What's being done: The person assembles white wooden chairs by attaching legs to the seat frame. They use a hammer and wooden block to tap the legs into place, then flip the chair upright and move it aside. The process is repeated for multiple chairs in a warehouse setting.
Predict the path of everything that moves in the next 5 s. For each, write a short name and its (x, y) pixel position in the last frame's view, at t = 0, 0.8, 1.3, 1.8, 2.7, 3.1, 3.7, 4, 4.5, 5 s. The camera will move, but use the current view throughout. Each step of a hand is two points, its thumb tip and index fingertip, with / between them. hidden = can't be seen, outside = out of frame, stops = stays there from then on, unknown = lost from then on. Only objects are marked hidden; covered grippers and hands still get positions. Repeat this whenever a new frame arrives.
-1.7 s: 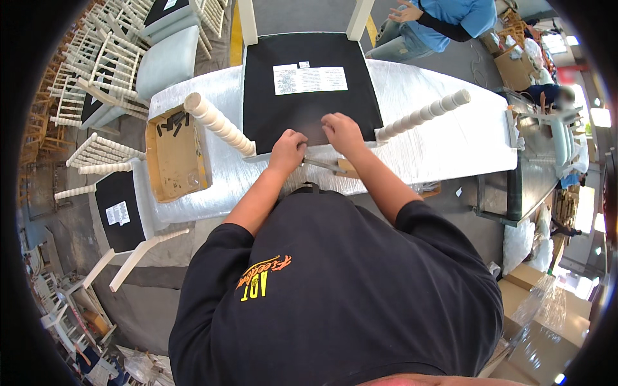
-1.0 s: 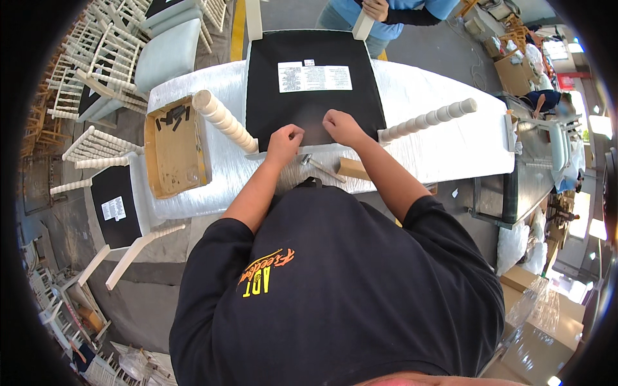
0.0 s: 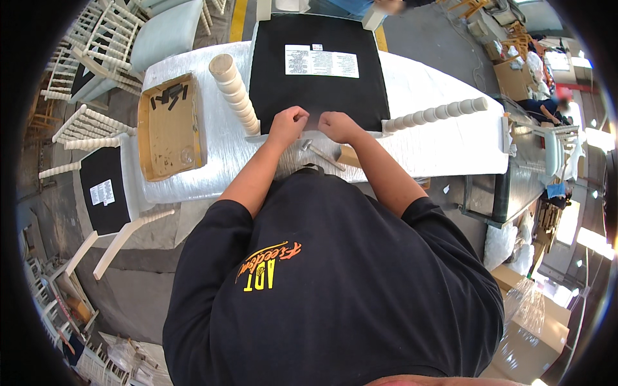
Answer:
left hand: (306, 118)/(307, 116) (307, 119)/(308, 118) (305, 119)/(305, 117) (304, 118)/(305, 117) (306, 119)/(307, 118) (304, 119)/(305, 118) (301, 120)/(302, 120) (300, 118)/(302, 119) (296, 130)/(290, 121) (290, 136)/(293, 122)
right hand: (321, 126)/(323, 126) (322, 128)/(324, 128) (322, 125)/(323, 125) (320, 125)/(322, 125) (319, 127)/(322, 127) (317, 127)/(318, 127) (314, 127)/(316, 126) (319, 125)/(321, 125) (332, 169)/(335, 161) (331, 167)/(330, 161)

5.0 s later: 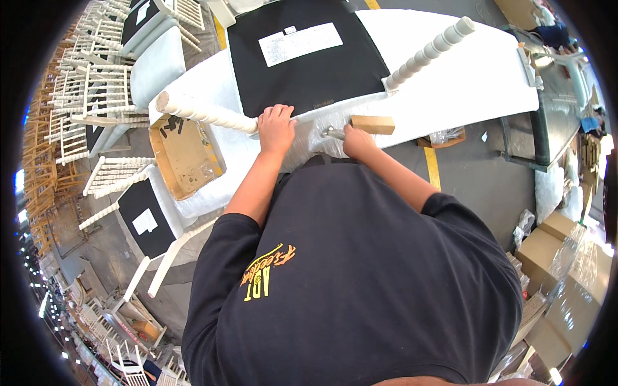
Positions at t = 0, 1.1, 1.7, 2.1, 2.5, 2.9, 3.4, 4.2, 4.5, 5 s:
small metal hammer: (337, 134) (331, 107) (329, 101) (325, 101) (324, 98) (333, 86) (332, 102) (329, 116) (374, 145) (364, 134)
left hand: (294, 122)/(292, 109) (297, 121)/(296, 109) (297, 121)/(296, 109) (298, 122)/(296, 109) (297, 121)/(296, 109) (297, 122)/(296, 110) (296, 122)/(296, 110) (297, 126)/(296, 114) (321, 121)/(319, 101) (312, 126)/(315, 118)
right hand: (349, 141)/(347, 135) (336, 120)/(342, 115) (334, 114)/(338, 106) (337, 110)/(339, 101) (337, 108)/(338, 98) (335, 105)/(341, 99) (337, 115)/(345, 109) (339, 127)/(345, 120) (380, 147)/(386, 146) (374, 133)/(369, 119)

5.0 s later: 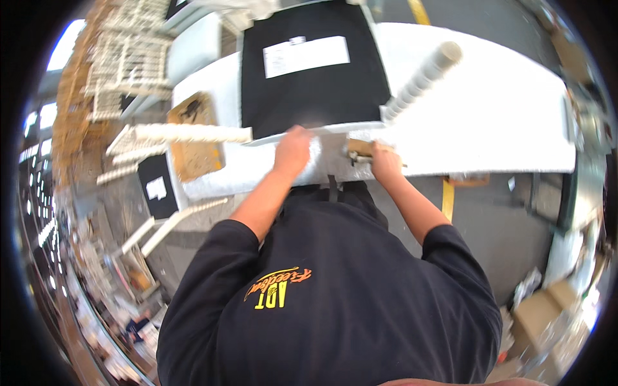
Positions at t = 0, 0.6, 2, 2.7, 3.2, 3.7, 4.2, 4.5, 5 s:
small metal hammer: (365, 158) (279, 179) (187, 136) hidden hidden hidden hidden hidden hidden
rectangular wooden block: (362, 148) (231, 195) (168, 184) hidden hidden hidden hidden hidden hidden
left hand: (305, 142)/(312, 135) (251, 195)/(254, 195) (231, 240)/(235, 238) (255, 317)/(256, 317) (223, 319)/(223, 316) (215, 340)/(216, 339) (206, 338)/(209, 338) (210, 342)/(212, 340) (205, 365)/(206, 363)
right hand: (377, 160)/(376, 144) (278, 193)/(283, 170) (176, 167)/(184, 166) (208, 229)/(208, 227) (169, 296)/(170, 295) (181, 293)/(180, 291) (177, 319)/(175, 318) (166, 361)/(167, 359) (162, 346)/(160, 341)

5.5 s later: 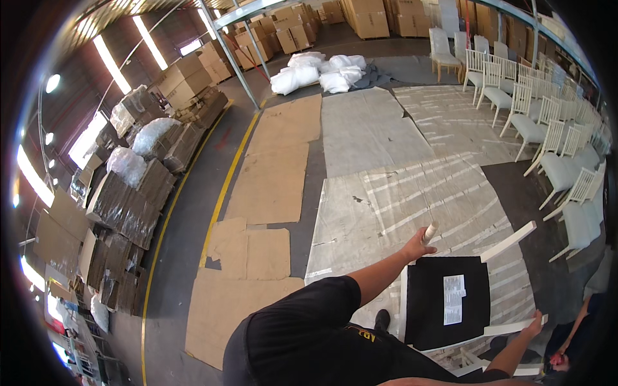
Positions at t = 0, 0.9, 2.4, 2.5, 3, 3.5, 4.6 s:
white wooden chair with black seat underside: (447, 301) (319, 249) (153, 378) (148, 379) outside hidden hidden
left hand: (436, 250)/(430, 226) (239, 282)/(235, 289) outside outside outside unknown
right hand: (538, 309)/(537, 309) (383, 131)/(395, 130) (136, 354)/(137, 352) (132, 357)/(133, 355) (112, 377)/(112, 375) unknown

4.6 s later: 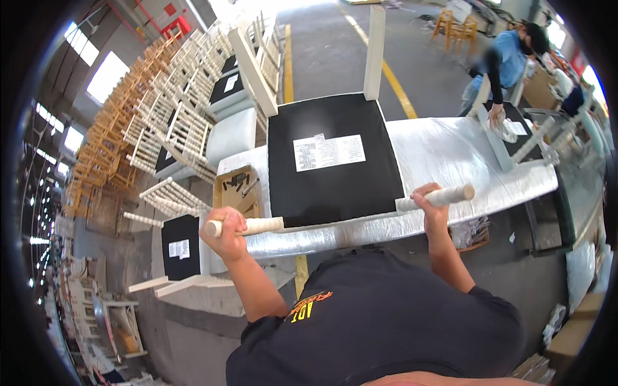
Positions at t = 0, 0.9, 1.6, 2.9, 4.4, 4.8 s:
rectangular wooden block: hidden (236, 211) (256, 203) (364, 196) (369, 199) (364, 196)
left hand: (232, 213)/(232, 222) (278, 173)/(271, 164) (261, 216)/(253, 201) (358, 212)/(359, 192) (245, 228)/(243, 226) (326, 202)/(323, 200)
right hand: (416, 195)/(420, 194) (401, 163)/(408, 158) (406, 209)/(426, 203) (380, 230)/(381, 230) (380, 199)/(376, 218) (373, 195)/(370, 215)

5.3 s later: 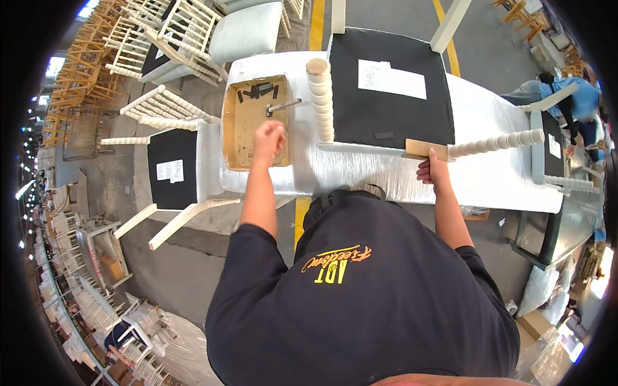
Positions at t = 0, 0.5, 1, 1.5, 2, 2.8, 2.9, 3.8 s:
small metal hammer: (283, 106) (263, 115) (373, 178) (369, 174) stops
left hand: (283, 130)/(284, 127) (263, 120)/(264, 110) (360, 182)/(362, 175) (249, 151)/(249, 148) (256, 150)/(252, 145) (256, 147)/(254, 148) (256, 147)/(253, 148) (277, 163)/(275, 164)

